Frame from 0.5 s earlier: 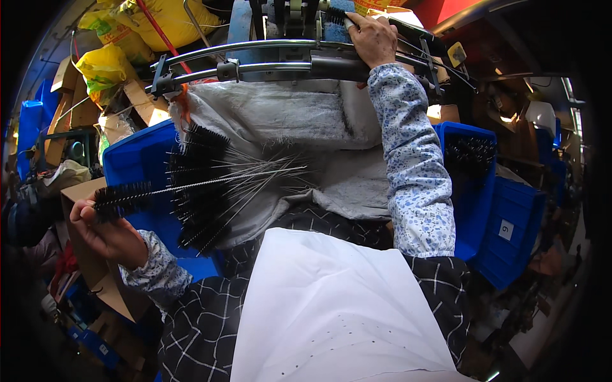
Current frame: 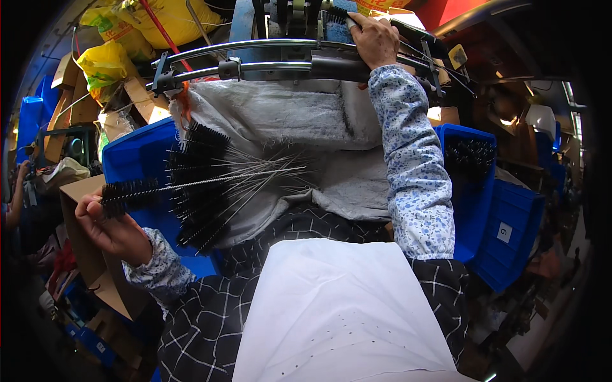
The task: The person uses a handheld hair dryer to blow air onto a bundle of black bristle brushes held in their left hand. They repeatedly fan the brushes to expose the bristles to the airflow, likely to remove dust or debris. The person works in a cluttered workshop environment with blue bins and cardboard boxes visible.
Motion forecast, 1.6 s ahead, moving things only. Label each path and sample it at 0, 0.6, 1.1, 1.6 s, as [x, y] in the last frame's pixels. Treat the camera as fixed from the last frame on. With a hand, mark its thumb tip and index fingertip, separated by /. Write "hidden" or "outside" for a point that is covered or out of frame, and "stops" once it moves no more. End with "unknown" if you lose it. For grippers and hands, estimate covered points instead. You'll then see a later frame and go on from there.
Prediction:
right hand: [349, 23]/[351, 14] [351, 25]/[346, 14] [365, 32]/[376, 13] [355, 34]/[364, 19]

